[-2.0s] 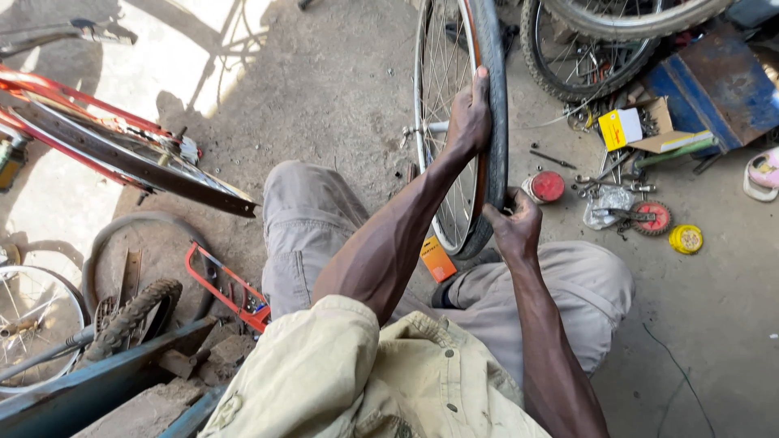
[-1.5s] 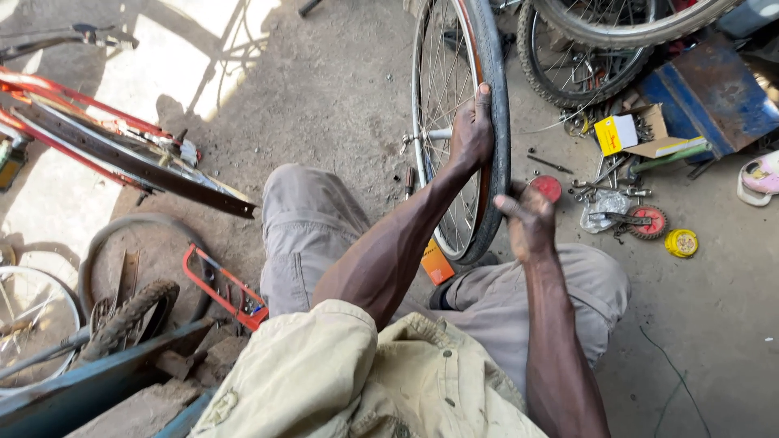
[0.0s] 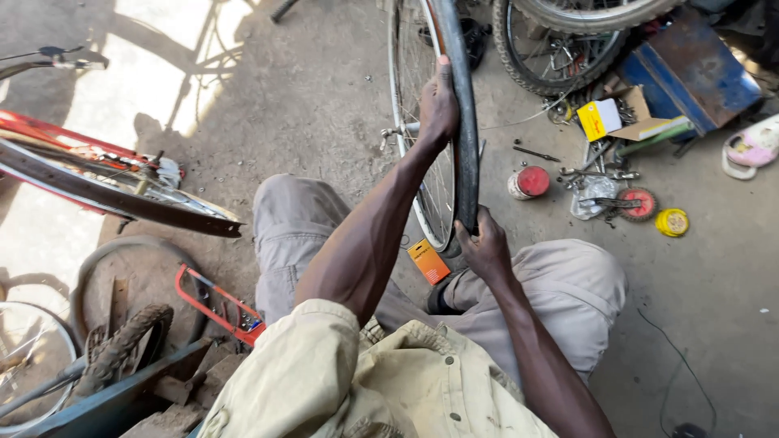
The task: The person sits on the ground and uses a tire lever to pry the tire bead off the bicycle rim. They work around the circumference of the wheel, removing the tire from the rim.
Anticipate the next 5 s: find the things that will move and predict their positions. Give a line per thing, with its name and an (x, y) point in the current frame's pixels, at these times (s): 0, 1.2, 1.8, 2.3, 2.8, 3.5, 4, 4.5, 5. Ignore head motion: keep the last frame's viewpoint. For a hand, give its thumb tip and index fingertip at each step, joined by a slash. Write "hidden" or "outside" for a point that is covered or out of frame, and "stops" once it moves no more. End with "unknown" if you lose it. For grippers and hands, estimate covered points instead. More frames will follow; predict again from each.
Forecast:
spoked bicycle wheel with gray-black tire: (436, 116) (433, 120) (395, 101) (416, 105) (501, 80) (450, 131) (442, 130) (448, 138) (443, 132)
left hand: (442, 61)/(455, 98) (440, 67)/(455, 101) (371, 71)/(404, 102) (429, 91)/(411, 66) (469, 39)/(477, 2) (423, 91)/(401, 84) (402, 92)/(388, 85) (482, 94)/(469, 75) (484, 80)/(461, 79)
right hand: (459, 226)/(467, 217) (455, 219)/(476, 205) (423, 221)/(437, 199) (403, 212)/(421, 173) unknown

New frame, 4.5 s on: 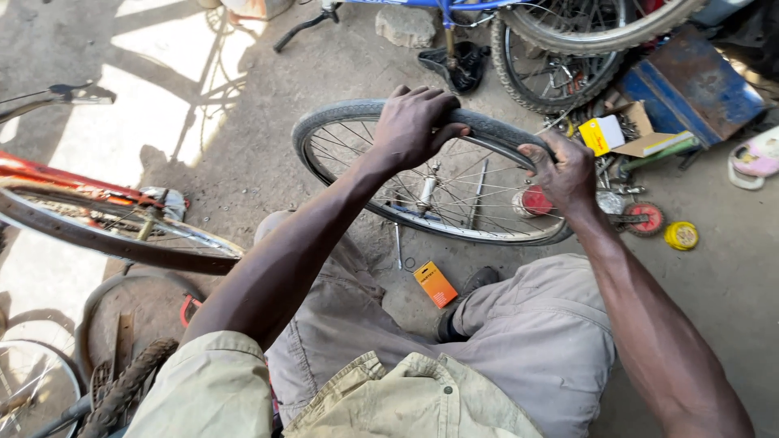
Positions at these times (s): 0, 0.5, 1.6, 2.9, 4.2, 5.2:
spoked bicycle wheel with gray-black tire: (436, 173) (430, 166) (428, 158) (431, 153) (406, 152) (415, 155)
left hand: (467, 130)/(453, 110) (469, 114)/(446, 112) (477, 103)/(461, 96) (485, 95)/(475, 87) (443, 95)/(452, 102) (437, 105)/(464, 108)
right hand: (520, 144)/(527, 158) (503, 127)/(508, 134) (508, 105)/(508, 99) (516, 120)/(514, 83) (481, 105)/(474, 81) (493, 107)/(476, 91)

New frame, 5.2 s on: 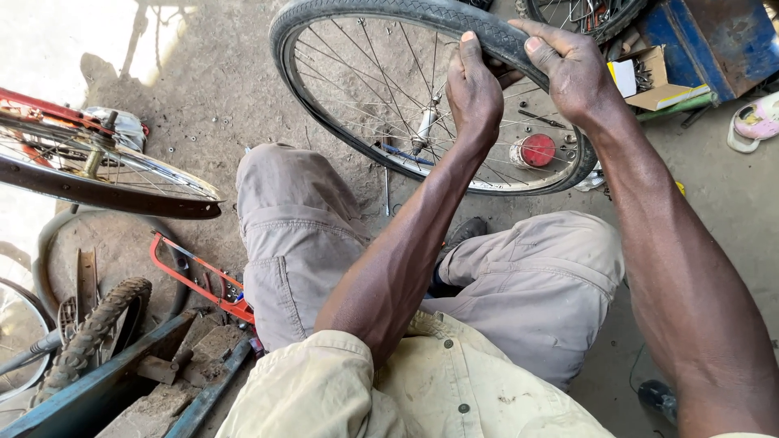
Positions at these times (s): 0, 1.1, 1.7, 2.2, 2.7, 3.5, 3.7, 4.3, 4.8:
spoked bicycle wheel with gray-black tire: (431, 100) (442, 91) (441, 96) (439, 98) (414, 102) (406, 106) (412, 103) (412, 104) (426, 92)
left hand: (463, 38)/(493, 45) (467, 19)/(506, 34) (468, 21)/(499, 37) (460, 25)/(493, 50) (442, 42)/(458, 45) (398, 36)/(415, 50) (426, 53)/(425, 55) (447, 52)/(441, 52) (431, 32)/(423, 40)
right hand: (533, 45)/(514, 22) (559, 70)/(530, 20) (555, 66)/(535, 20) (551, 66)/(526, 24) (537, 73)/(512, 33) (523, 72)/(496, 36) (528, 72)/(501, 37) (535, 71)/(504, 35) (545, 80)/(543, 47)

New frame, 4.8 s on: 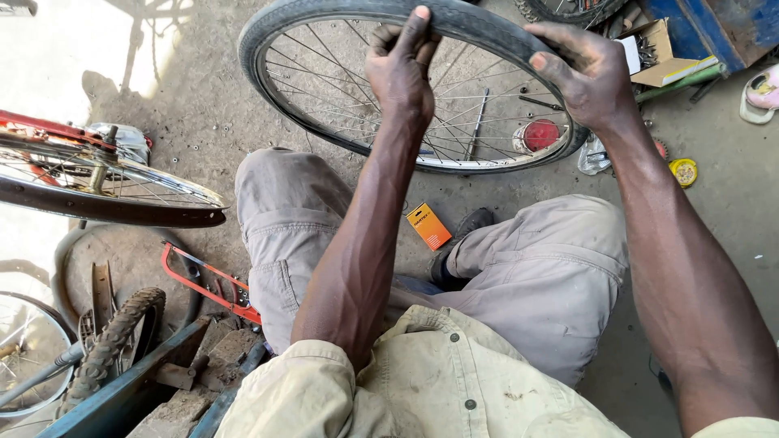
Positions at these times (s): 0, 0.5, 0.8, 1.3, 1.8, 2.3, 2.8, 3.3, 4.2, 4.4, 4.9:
spoked bicycle wheel with gray-black tire: (414, 83) (408, 85) (404, 88) (401, 90) (399, 85) (380, 86) (386, 91) (381, 100) (397, 136) (400, 139) (385, 158)
left hand: (415, 20)/(408, 30) (410, 32)/(440, 32) (406, 34)/(437, 34) (462, 63)/(480, 58) (450, 57)/(474, 59) (435, 56)/(455, 67) (413, 61)/(437, 77) (420, 78)/(432, 75) (435, 93)/(444, 107) (436, 93)/(445, 107) (415, 100)/(437, 108)
right hand: (534, 63)/(530, 29) (522, 62)/(522, 45) (522, 62)/(521, 44) (496, 58)/(492, 36) (469, 26)/(470, 38) (443, 25)/(445, 28) (426, 34)/(422, 12) (459, 38)/(430, 32) (460, 95)/(448, 79) (451, 108)/(449, 80) (433, 134)/(434, 98)

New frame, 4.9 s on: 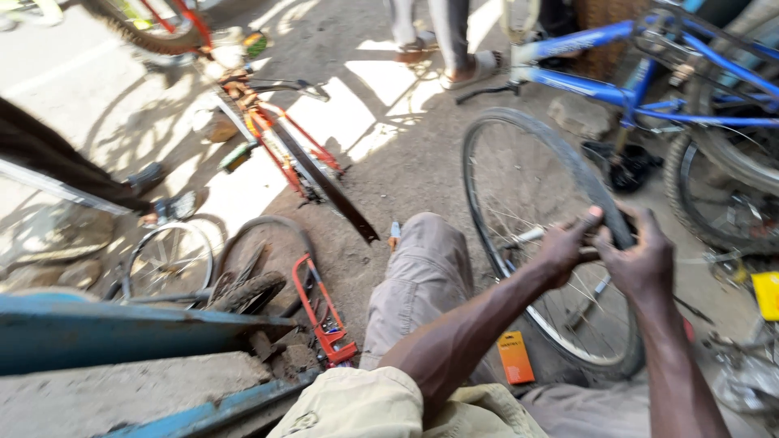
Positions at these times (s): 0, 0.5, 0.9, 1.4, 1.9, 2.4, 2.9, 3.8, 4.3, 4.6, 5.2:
spoked bicycle wheel with gray-black tire: (550, 238) (561, 239) (587, 249) (586, 249) (591, 250) (593, 245) (592, 241) (590, 246) (593, 244) (595, 244) (609, 232)
left hand: (595, 209)/(605, 225) (617, 225)/(622, 231) (626, 229)/(634, 238) (626, 223)/(634, 236) (634, 223)/(642, 241) (632, 233)/(639, 243) (641, 250)/(636, 236) (638, 238)/(639, 234) (640, 241)/(644, 242) (642, 241)/(646, 244) (655, 246)/(653, 237)
right hand: (607, 233)/(619, 209) (622, 236)/(640, 211) (629, 241)/(651, 220) (627, 225)/(651, 213) (636, 226)/(659, 211) (645, 221)/(664, 207) (655, 220)/(662, 204) (645, 222)/(662, 208) (652, 231)/(665, 208) (654, 231)/(672, 206) (661, 218)/(673, 194)

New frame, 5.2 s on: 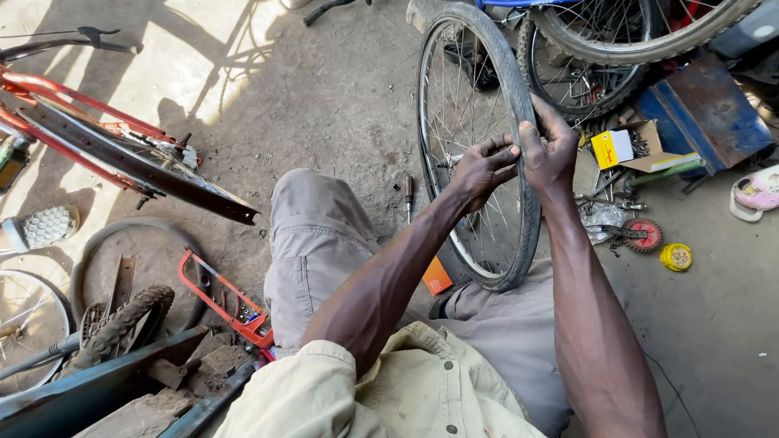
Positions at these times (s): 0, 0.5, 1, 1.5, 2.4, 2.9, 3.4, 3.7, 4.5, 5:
spoked bicycle wheel with gray-black tire: (477, 148) (474, 144) (480, 145) (483, 146) (477, 142) (492, 146) (495, 150) stops
left hand: (519, 149)/(516, 141) (514, 135)/(512, 140) (511, 118)/(508, 123) (490, 114)/(504, 121) (505, 118)/(507, 123) (507, 93)/(504, 74) (524, 94)/(522, 82) (522, 97)/(518, 90) stops

